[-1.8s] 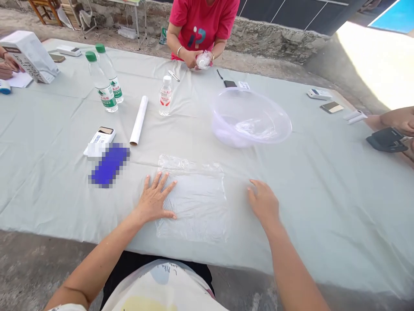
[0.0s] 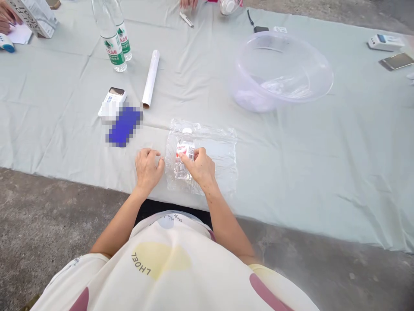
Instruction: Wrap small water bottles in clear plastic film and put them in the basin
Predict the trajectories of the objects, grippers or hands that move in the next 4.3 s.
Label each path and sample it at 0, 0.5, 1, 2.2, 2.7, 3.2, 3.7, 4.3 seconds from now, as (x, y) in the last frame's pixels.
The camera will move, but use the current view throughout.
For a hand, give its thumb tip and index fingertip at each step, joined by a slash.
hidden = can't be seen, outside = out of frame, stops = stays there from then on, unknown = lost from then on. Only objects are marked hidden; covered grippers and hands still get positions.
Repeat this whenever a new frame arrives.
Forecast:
small water bottle with red label: (184, 155) (179, 155) (178, 157) (201, 157) (223, 163) (245, 163) (246, 159) (219, 166)
clear plastic film sheet: (204, 160) (204, 160) (200, 164) (214, 160) (226, 160) (246, 163) (250, 157) (220, 166)
left hand: (160, 159)/(160, 155) (167, 181)/(168, 183) (168, 182)/(169, 183) (215, 188)/(214, 195) (244, 205)/(247, 202) (228, 174)/(228, 171) (246, 182)/(235, 161) (199, 161)/(200, 156)
right hand: (180, 153)/(192, 158) (178, 148)/(188, 151) (170, 138)/(165, 141) (212, 150)/(201, 141) (223, 156)/(216, 150) (252, 160)/(252, 158) (253, 171)/(249, 167) (258, 163)/(247, 156)

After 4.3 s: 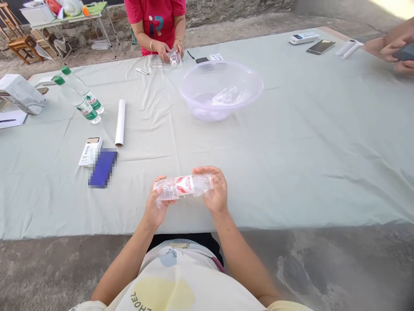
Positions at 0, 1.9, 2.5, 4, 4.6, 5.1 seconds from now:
small water bottle with red label: (184, 186) (161, 95) stops
clear plastic film sheet: (184, 186) (161, 95) stops
clear plastic film sheet: (226, 97) (219, 101) (194, 112) (193, 202) (179, 184) (177, 160)
left hand: (163, 187)/(167, 180) (187, 168)/(194, 169) (178, 165)/(187, 163) (184, 195)/(179, 195) (155, 173)/(152, 171) (144, 153)/(141, 152)
right hand: (211, 175)/(204, 170) (214, 102)/(220, 101) (202, 127)/(201, 133) (219, 186)/(218, 187) (229, 169)/(227, 171) (199, 143)/(199, 144)

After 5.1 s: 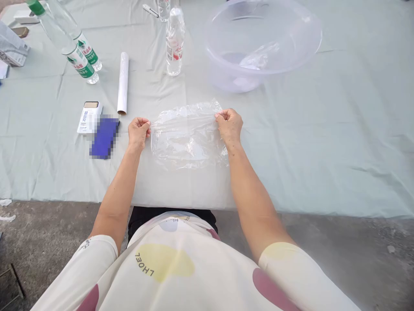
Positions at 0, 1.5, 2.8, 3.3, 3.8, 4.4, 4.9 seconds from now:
small water bottle with red label: (164, 10) (164, 10) (164, 10) (153, 45) (144, 78) (166, 151) (169, 151)
clear plastic film sheet: (188, 135) (196, 158) (190, 155) stops
left hand: (149, 123)/(147, 122) (173, 189)/(177, 163) (176, 191)/(173, 156) (178, 192)/(174, 157) (178, 188)/(171, 154) (177, 188)/(165, 150) (156, 174)/(153, 173)
right hand: (216, 116)/(215, 117) (167, 126)/(163, 115) (195, 101)/(191, 98) unknown

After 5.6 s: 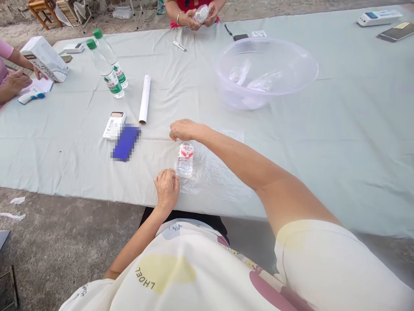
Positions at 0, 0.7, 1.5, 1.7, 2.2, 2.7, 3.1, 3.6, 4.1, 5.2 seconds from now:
small water bottle with red label: (186, 157) (202, 158) (241, 162) (253, 164) (264, 164) (218, 164) (196, 159) (196, 106) (194, 75) (198, 72)
clear plastic film sheet: (210, 164) (219, 161) (245, 158) (257, 161) (267, 161) (224, 161) (195, 158) (195, 105) (193, 74) (198, 72)
clear plastic film sheet: (239, 73) (239, 73) (239, 73) (239, 73) (239, 73) (239, 73) (239, 73) (239, 73) (239, 73) (252, 74)
left hand: (174, 178)/(177, 179) (206, 185)/(209, 181) (271, 219)/(280, 199) (277, 244)/(274, 233) (269, 191)/(258, 175) (203, 176)/(199, 160) (172, 154)/(184, 158) (190, 135)/(203, 138) (200, 143)/(206, 145) (197, 140)/(208, 143)
right hand: (180, 138)/(175, 143) (206, 146)/(199, 142) (242, 155)/(234, 149) (250, 156)/(250, 156) (271, 165)/(279, 161) (282, 141)/(270, 138) (205, 157)/(208, 144) (196, 83)/(202, 78) (186, 59)/(193, 45) (276, 75)/(262, 75)

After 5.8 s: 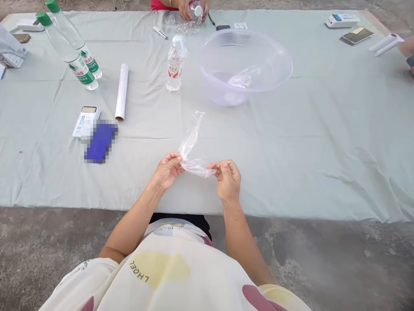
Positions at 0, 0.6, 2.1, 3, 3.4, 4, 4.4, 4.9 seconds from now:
clear plastic film sheet: (192, 154) (205, 159) (186, 157) (186, 156) (188, 158) (198, 157) (194, 157) (194, 157)
left hand: (184, 158)/(179, 158) (185, 161)/(181, 161) (157, 145)/(160, 136) (166, 187)/(170, 151) (167, 187)/(171, 150) (170, 186)/(173, 149) (163, 156)/(160, 153) (162, 155)/(159, 144)
right hand: (222, 161)/(217, 168) (198, 162)/(201, 167) (212, 159)/(212, 158) (183, 176)/(178, 162) (240, 150)/(243, 138) (176, 168)/(175, 157) (175, 169)/(177, 156) (180, 169)/(183, 153)

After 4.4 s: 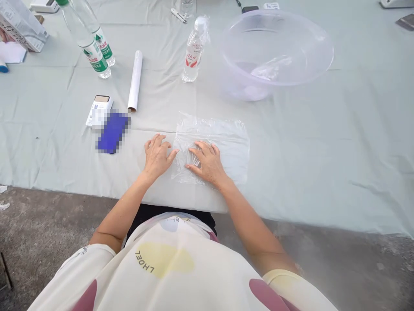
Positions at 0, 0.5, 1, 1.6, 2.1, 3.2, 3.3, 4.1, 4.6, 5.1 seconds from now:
small water bottle with red label: (187, 8) (187, 8) (187, 8) (187, 8) (187, 8) (158, 51) (160, 61) (180, 148) stops
clear plastic film sheet: (212, 150) (212, 150) (212, 150) (212, 150) (212, 150) (212, 150) (212, 150) (212, 150) (207, 157) (207, 156)
left hand: (175, 151)/(171, 148) (173, 150)/(171, 138) (158, 141)/(158, 131) (174, 164)/(178, 150) (175, 164)/(178, 146) (177, 169)/(176, 152) (176, 169)/(176, 152) (174, 170)/(172, 144) (165, 170)/(163, 169) (167, 171)/(169, 173)
right hand: (186, 164)/(188, 151) (191, 165)/(195, 149) (192, 165)/(196, 149) (219, 148)/(222, 137) (187, 145)/(182, 143) (156, 58)/(163, 55) unknown

